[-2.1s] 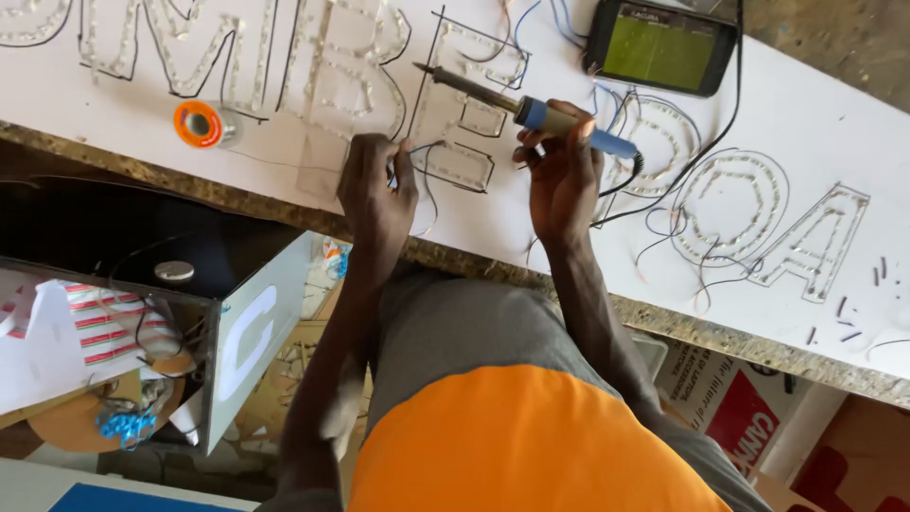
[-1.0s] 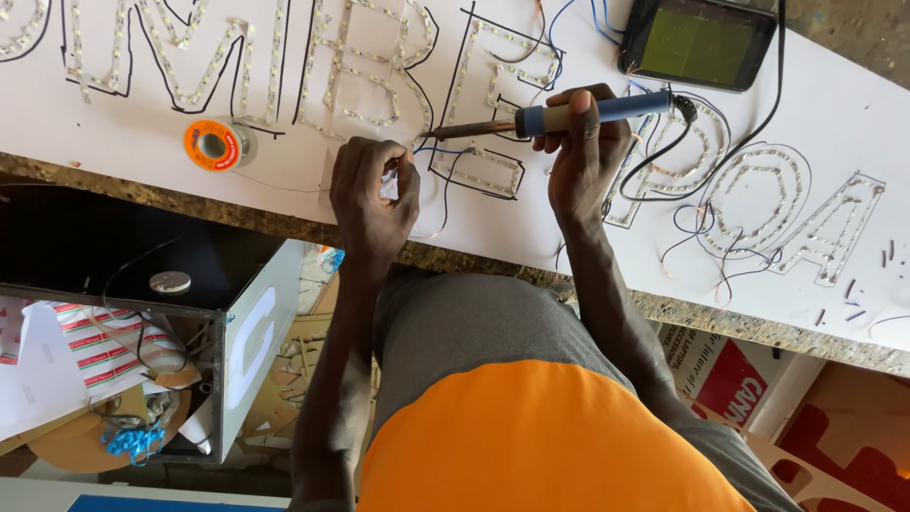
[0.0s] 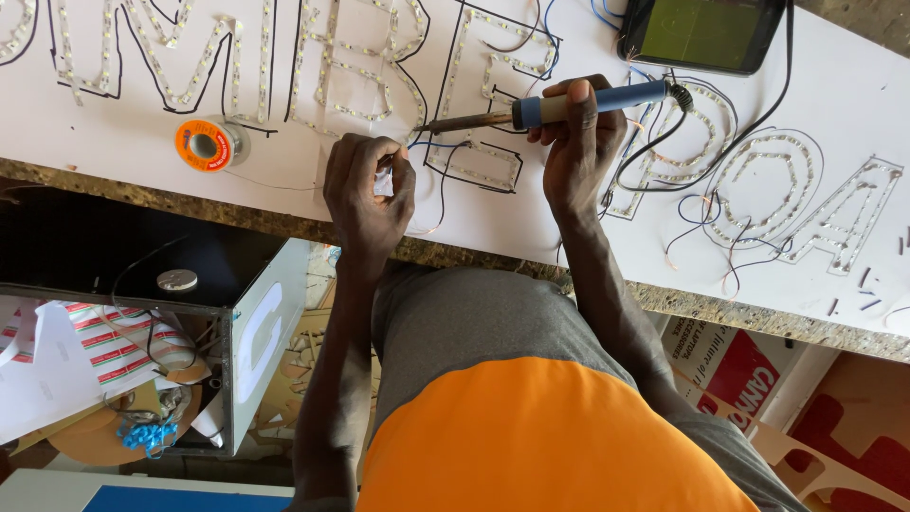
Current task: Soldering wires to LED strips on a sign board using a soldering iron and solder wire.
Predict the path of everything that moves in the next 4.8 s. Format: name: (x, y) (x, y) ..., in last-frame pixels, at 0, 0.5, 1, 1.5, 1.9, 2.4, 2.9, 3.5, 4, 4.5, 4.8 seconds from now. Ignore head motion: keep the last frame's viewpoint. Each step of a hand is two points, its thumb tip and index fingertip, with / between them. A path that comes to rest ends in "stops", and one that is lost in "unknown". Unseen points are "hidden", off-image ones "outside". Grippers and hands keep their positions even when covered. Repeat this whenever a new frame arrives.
blue-handled soldering iron: (528, 112) (526, 116) (527, 114) (527, 115) (529, 117) (531, 116) (529, 117) (529, 117) (531, 118) (569, 92) (672, 14)
left hand: (393, 156)/(399, 156) (392, 157)/(400, 156) (393, 156)/(402, 158) (398, 149)/(402, 151) (399, 150)/(405, 152) (400, 146)/(403, 151) (399, 147)/(403, 151) (399, 147)/(404, 153) (399, 145)/(407, 151) (385, 147)/(385, 154) (377, 138)/(373, 139)
right hand: (581, 86)/(549, 103) (581, 88)/(547, 105) (582, 89)/(548, 106) (584, 91)/(548, 106) (585, 91)/(551, 108) (587, 91)/(553, 108) (585, 91)/(550, 108) (585, 93)/(549, 107) (589, 92)/(554, 109) (632, 73)/(589, 80) outside

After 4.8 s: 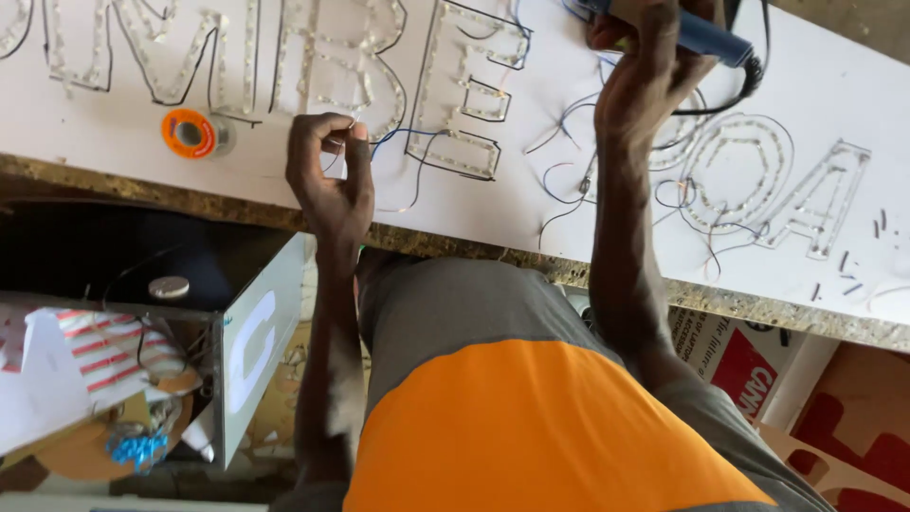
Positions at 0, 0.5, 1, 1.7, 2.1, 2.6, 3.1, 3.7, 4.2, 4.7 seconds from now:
blue-handled soldering iron: (626, 9) (627, 81) (628, 103) (632, 133) (690, 158) (732, 166) outside outside outside outside
short black wire: (491, 33) (491, 33) (489, 50) (553, 159) (626, 215) (756, 289) hidden hidden hidden hidden
left hand: (356, 126)/(353, 128) (430, 67)/(451, 41) (462, 57)/(468, 62) (530, 166)/(550, 149) (603, 207)/(636, 198) (747, 274)/(750, 274) (900, 263)/(886, 255) outside outside outside
right hand: outside (676, 101)/(651, 92) (680, 123)/(657, 104) (673, 176)/(660, 137) (712, 200)/(707, 166) (740, 233)/(748, 183) (748, 298)/(764, 259) (873, 324)/(874, 307) outside outside

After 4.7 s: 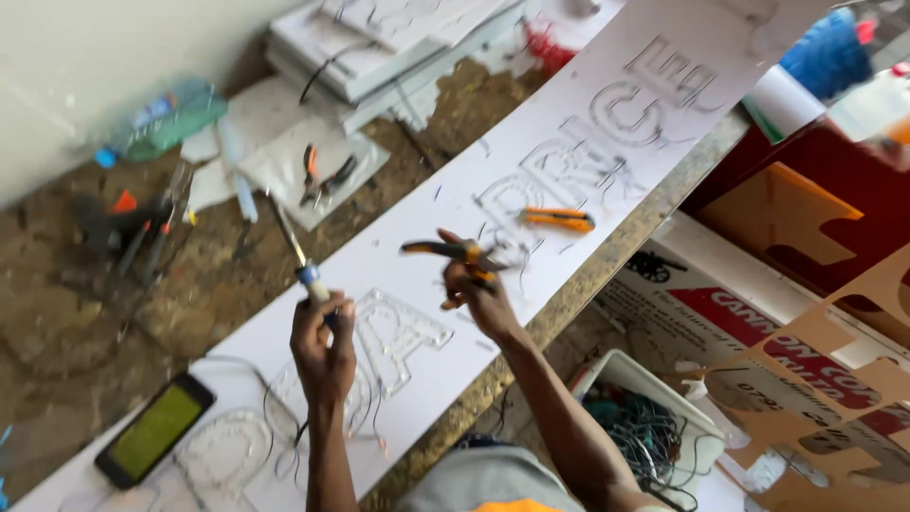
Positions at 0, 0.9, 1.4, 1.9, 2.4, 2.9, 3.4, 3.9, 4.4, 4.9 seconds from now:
blue-handled soldering iron: (309, 276) (274, 350) (251, 396) (183, 462) (176, 488) outside outside outside outside outside
orange and black pliers: (466, 259) (346, 366) (315, 405) (268, 470) (250, 511) (210, 505) outside outside outside outside
short black wire: hidden hidden hidden (211, 496) outside outside outside outside outside outside
left hand: (347, 305)/(347, 301) (318, 390)/(320, 386) (280, 429)/(280, 428) (215, 501)/(214, 497) outside outside outside outside outside outside
right hand: (444, 271)/(439, 264) (318, 399)/(316, 353) (286, 403)/(294, 379) (255, 461)/(266, 452) (248, 511)/(273, 493) outside/(241, 485) outside/(172, 508) outside/(188, 500) outside outside

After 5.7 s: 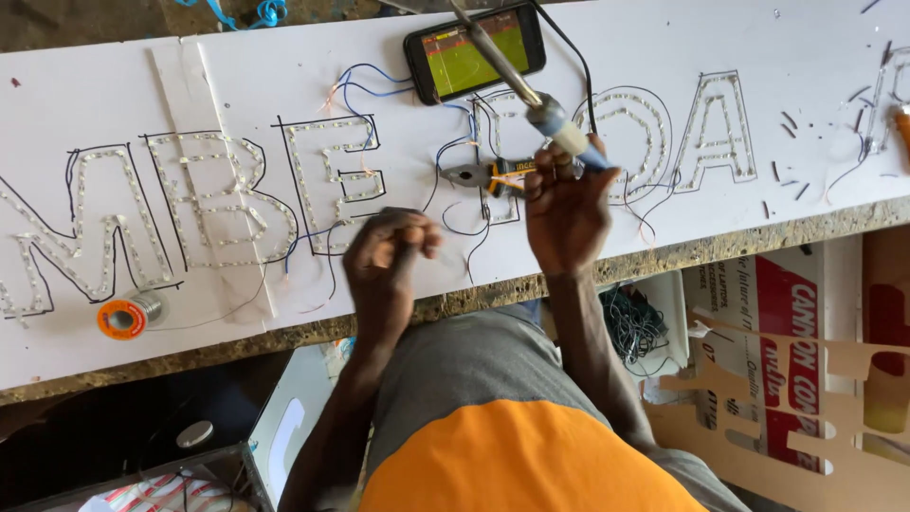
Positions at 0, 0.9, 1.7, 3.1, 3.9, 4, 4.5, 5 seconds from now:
blue-handled soldering iron: (547, 118) (534, 107) (470, 164) stops
short blue wire: (303, 238) (303, 238) (311, 238) (313, 235) (302, 246) (302, 246) (331, 234) (335, 231)
left hand: (419, 228)/(421, 222) (225, 273)/(217, 271) (311, 258)/(306, 263) (317, 245)/(316, 244) (217, 263)/(222, 260) (155, 308)/(158, 300) (315, 235)/(319, 229) (333, 234)/(335, 235)
right hand: (618, 172)/(592, 135) (566, 144)/(571, 116) (513, 161)/(502, 155) (518, 154)/(502, 143) stops

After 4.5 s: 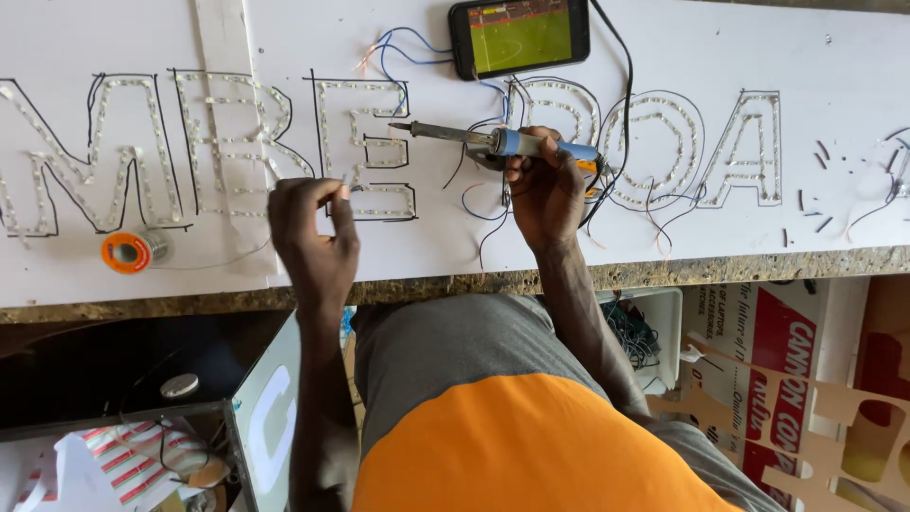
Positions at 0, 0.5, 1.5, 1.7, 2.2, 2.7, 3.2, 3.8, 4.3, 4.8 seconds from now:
blue-handled soldering iron: (505, 142) (500, 144) (499, 142) (500, 142) (500, 143) (483, 158) (486, 158) (421, 159) (402, 164) (399, 165)
short blue wire: (351, 189) (356, 187) (363, 187) (364, 186) (362, 187) (343, 192) (318, 200) (326, 199) stops
left hand: (333, 191)/(339, 184) (351, 193)/(353, 194) (359, 192)/(361, 193) (359, 190)/(362, 190) (358, 193)/(358, 194) (326, 200)/(330, 195) (131, 224)/(141, 222) (299, 201)/(301, 205) stops
right hand: (549, 145)/(531, 132) (546, 143)/(529, 131) (547, 141)/(528, 130) (545, 140)/(528, 130) (545, 142)/(528, 131) (522, 151)/(512, 144) (523, 146)/(508, 148) (454, 143)/(445, 140) (434, 150)/(426, 142) (429, 152)/(422, 145)

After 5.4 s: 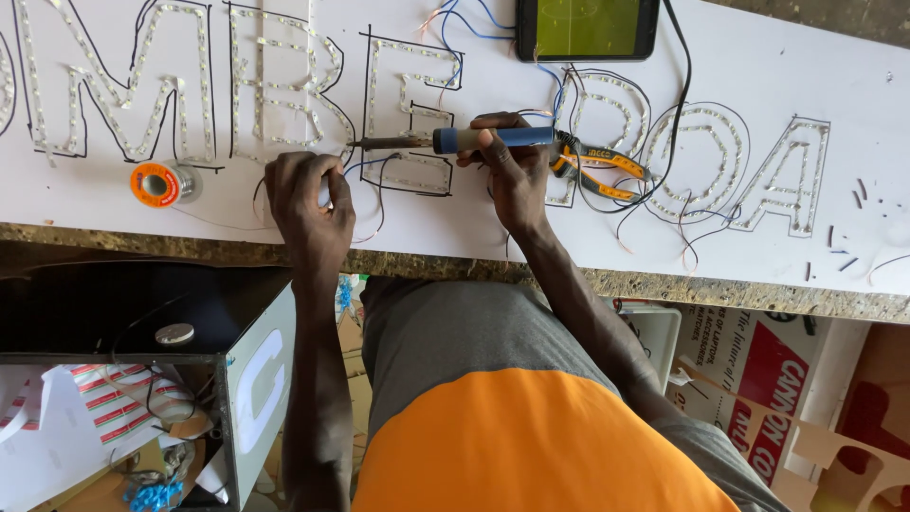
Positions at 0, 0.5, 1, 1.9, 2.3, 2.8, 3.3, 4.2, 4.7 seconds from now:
blue-handled soldering iron: (445, 141) (441, 143) (440, 143) (450, 134) (452, 133) (453, 134) (456, 129) (504, 133) (575, 101)
left hand: (332, 164)/(342, 167) (334, 166)/(342, 166) (333, 165)/(341, 169) (331, 165)/(339, 167) (331, 165)/(340, 165) (331, 168)/(340, 169) (333, 171)/(340, 170) (322, 170)/(329, 160) (247, 159)/(253, 153)
right hand: (483, 130)/(473, 125) (477, 133)/(470, 125) (478, 133)/(468, 127) (490, 125)/(479, 118) (495, 124)/(483, 116) (495, 124)/(483, 117) (501, 125)/(487, 114) (557, 138)/(539, 125) (630, 107)/(602, 97)

